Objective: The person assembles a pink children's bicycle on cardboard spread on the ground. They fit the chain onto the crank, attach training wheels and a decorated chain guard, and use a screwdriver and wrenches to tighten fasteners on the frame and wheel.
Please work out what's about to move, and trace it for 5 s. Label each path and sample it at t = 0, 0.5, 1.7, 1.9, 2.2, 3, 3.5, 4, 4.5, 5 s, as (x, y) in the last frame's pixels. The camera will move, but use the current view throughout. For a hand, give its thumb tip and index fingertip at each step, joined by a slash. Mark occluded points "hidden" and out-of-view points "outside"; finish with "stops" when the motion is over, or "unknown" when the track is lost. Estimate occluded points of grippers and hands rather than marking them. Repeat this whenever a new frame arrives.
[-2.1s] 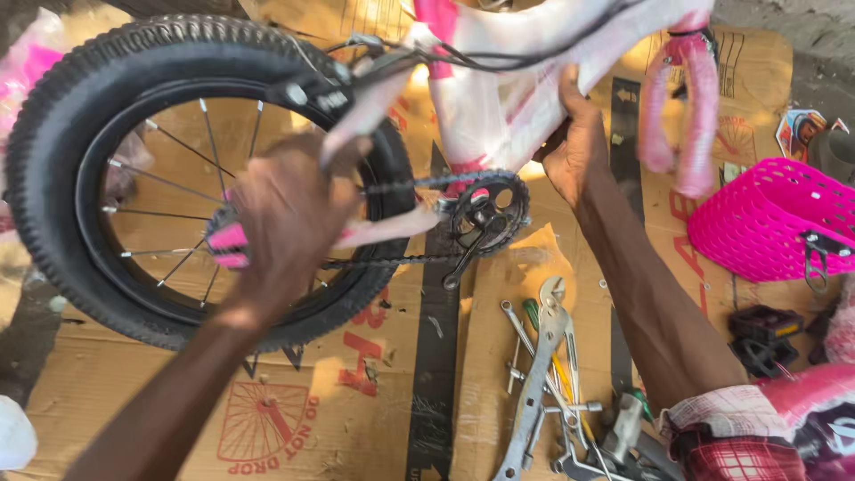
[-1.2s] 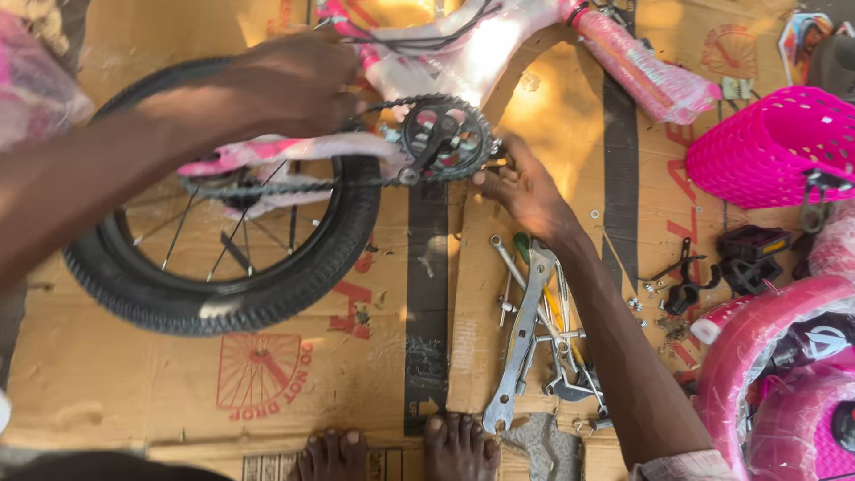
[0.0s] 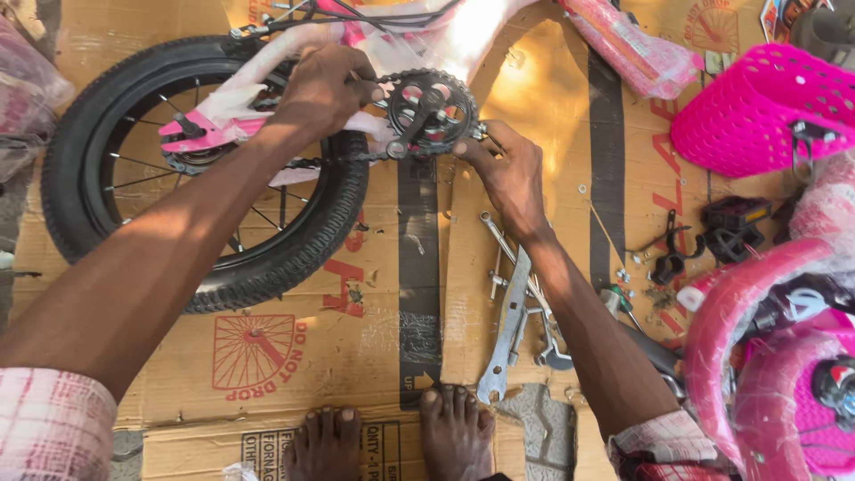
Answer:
green and yellow screwdriver: (524, 274) (524, 274) (543, 248) (561, 182) (575, 163) (406, 15) (398, 0) outside (415, 21) (685, 165)
silver groove-joint pliers: hidden hidden hidden (555, 192) (573, 196) (538, 199) stops
flat steel wrench: (508, 325) (508, 325) (495, 318) (479, 299) stops
left hand: (374, 95)/(365, 85) (369, 98)/(365, 70) (370, 87)/(363, 63) (375, 74)/(370, 68) (376, 61)/(372, 59) (396, 81)/(406, 62) (401, 76)/(411, 61) (404, 74)/(403, 69) (404, 79)/(390, 76) (386, 99)/(373, 68)
right hand: (452, 146)/(466, 147) (523, 208)/(553, 183) (536, 195)/(539, 179) (555, 139)/(557, 131) (592, 103)/(594, 81) outside outside (449, 360)/(456, 361) outside (469, 313)/(489, 297)

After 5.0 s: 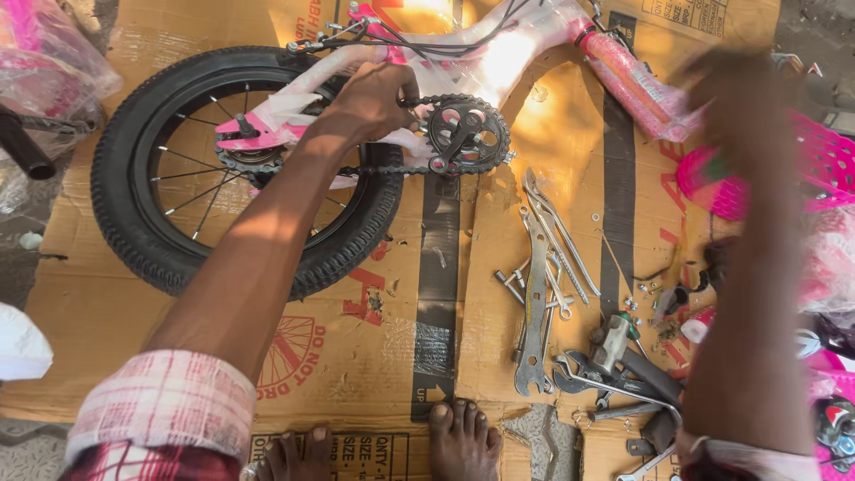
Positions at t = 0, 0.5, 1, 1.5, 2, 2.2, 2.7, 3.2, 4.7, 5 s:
green and yellow screwdriver: (695, 214) (660, 235) (615, 261) stops
left hand: (415, 126)/(407, 97) (419, 123)/(403, 99) (414, 118)/(395, 95) (413, 118)/(410, 104) (443, 123)/(414, 111) (441, 121)/(427, 113) (438, 123)/(441, 121) (438, 94)/(440, 95) (446, 96)/(448, 99) (448, 91)/(441, 103)
right hand: (473, 340)/(492, 326) (477, 188)/(503, 160) (473, 177)/(500, 184) (460, 184)/(486, 189) (448, 176)/(480, 198) (452, 179)/(481, 212) (452, 175)/(475, 219) (484, 179)/(471, 199) (478, 196)/(491, 197) (476, 194)/(491, 196)

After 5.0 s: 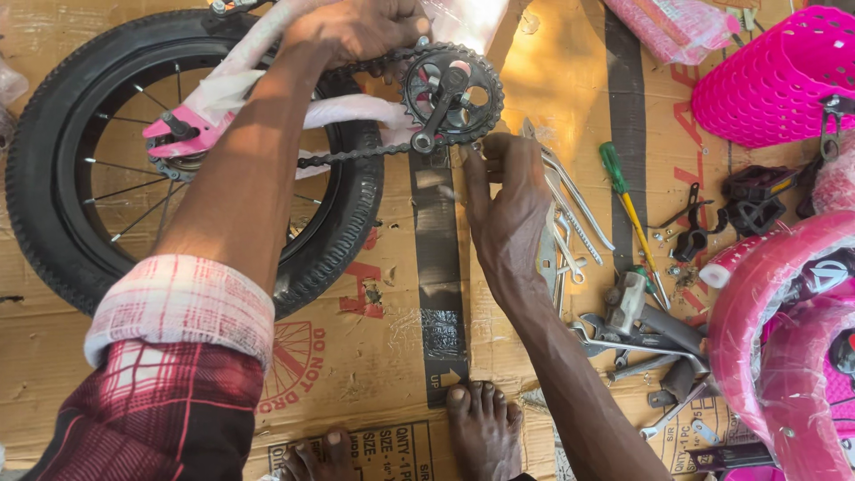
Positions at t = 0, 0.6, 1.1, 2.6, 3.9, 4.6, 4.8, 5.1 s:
pink children's bicycle: (363, 91) (360, 90) (358, 87) (352, 92) (345, 108) (329, 106) (330, 95) (336, 80)
silver groove-joint pliers: (572, 198) (572, 198) (572, 198) (572, 198) (572, 198) (544, 185) (544, 189) (547, 193)
left hand: (423, 28)/(417, 44) (421, 28)/(404, 40) (421, 26)/(407, 46) (420, 37)/(421, 46) (499, 134)/(484, 106) (450, 115)/(435, 49) (458, 127)/(433, 48) (445, 150)/(428, 45)
right hand: (468, 153)/(485, 153) (469, 153)/(485, 158) (468, 151)/(478, 152) (465, 160)/(472, 151) (535, 144)/(523, 144) (517, 162)/(544, 152) (506, 175)/(537, 147) (523, 155)/(527, 143)

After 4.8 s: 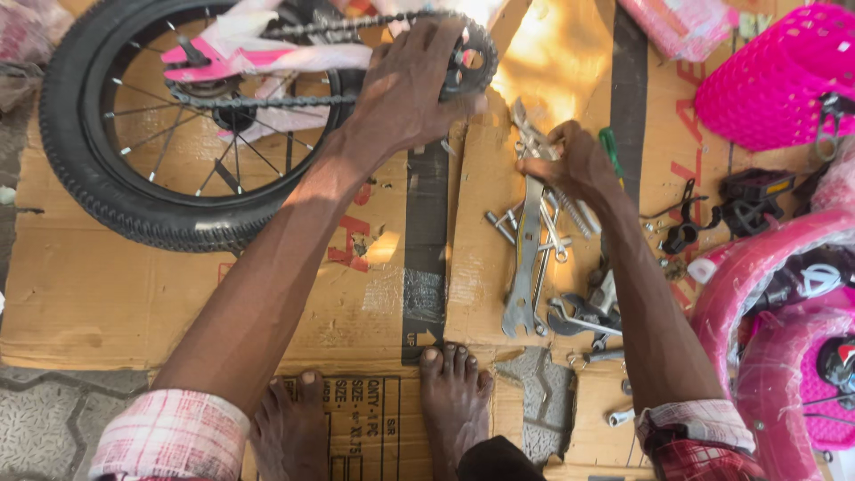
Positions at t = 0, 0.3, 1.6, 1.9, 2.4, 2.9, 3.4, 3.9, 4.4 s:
pink children's bicycle: (358, 60) (366, 50) (363, 52) (356, 73) (355, 75) (364, 63) (366, 56) (363, 55) (341, 75)
silver groove-joint pliers: (550, 163) (553, 167) (526, 191) (514, 161) (539, 149) (526, 154) (543, 220) (531, 215) (515, 181)
left hand: (477, 106)/(459, 27) (463, 130)/(455, 25) (457, 123)/(463, 22) (469, 119)/(467, 31) (477, 122)/(461, 51) (478, 122)/(472, 22) (448, 106)/(471, 16) (448, 102)/(463, 22) (467, 115)/(455, 41)
right hand: (522, 165)/(555, 142) (541, 145)/(546, 137) (511, 194)/(505, 176) (541, 183)/(527, 134) (534, 155)/(533, 93) (538, 169)/(523, 102) (524, 178)/(525, 190) (545, 198)/(525, 184) (533, 192)/(500, 167)

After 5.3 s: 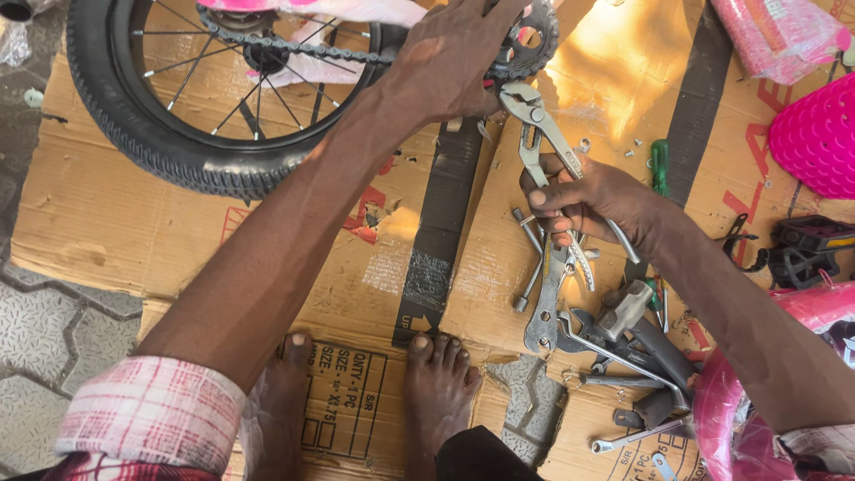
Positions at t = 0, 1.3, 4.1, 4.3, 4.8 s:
pink children's bicycle: (394, 29) outside (406, 8) (414, 12) outside
silver groove-joint pliers: (554, 163) (518, 186) (509, 225) stops
left hand: (511, 104)/outside outside outside outside outside
right hand: (534, 200)/(560, 181) (493, 201)/(492, 166) (429, 345)/(442, 324) (436, 345)/(447, 325) (445, 323)/(465, 317)

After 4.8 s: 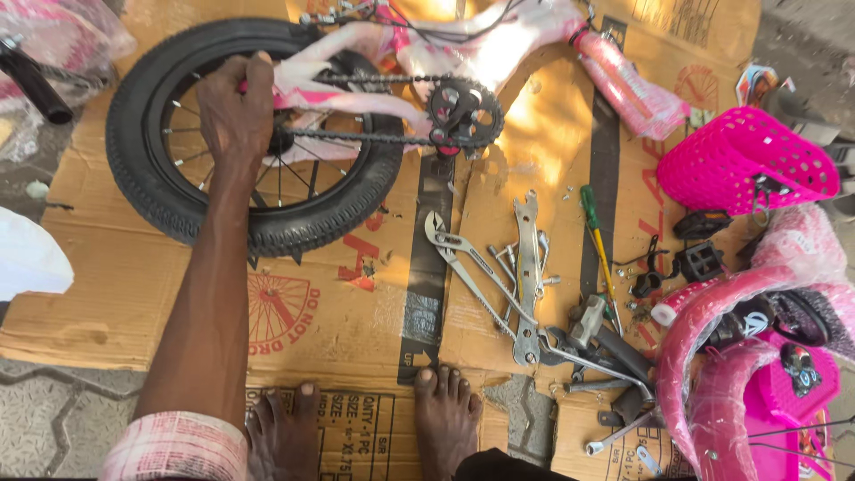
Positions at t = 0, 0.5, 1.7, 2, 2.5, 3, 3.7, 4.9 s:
cartoon-printed chain guard: hidden (615, 100) (330, 60) (347, 89) (349, 95) (376, 106) (359, 108) (357, 110)
left hand: (261, 57)/(262, 77) (229, 28)/(249, 65) (243, 30)/(221, 10) (199, 59)/(163, 58) (201, 61)/(173, 55) (226, 78)/(210, 93) (411, 161)/(383, 63) (435, 175)/(451, 85)
right hand: (424, 371)/(440, 364) (442, 329)/(451, 321) (501, 140)/(510, 127) (517, 94)/(524, 86) (511, 138)/(494, 137) (522, 125)/(506, 116) (517, 121)/(509, 117) (497, 169)/(497, 168)

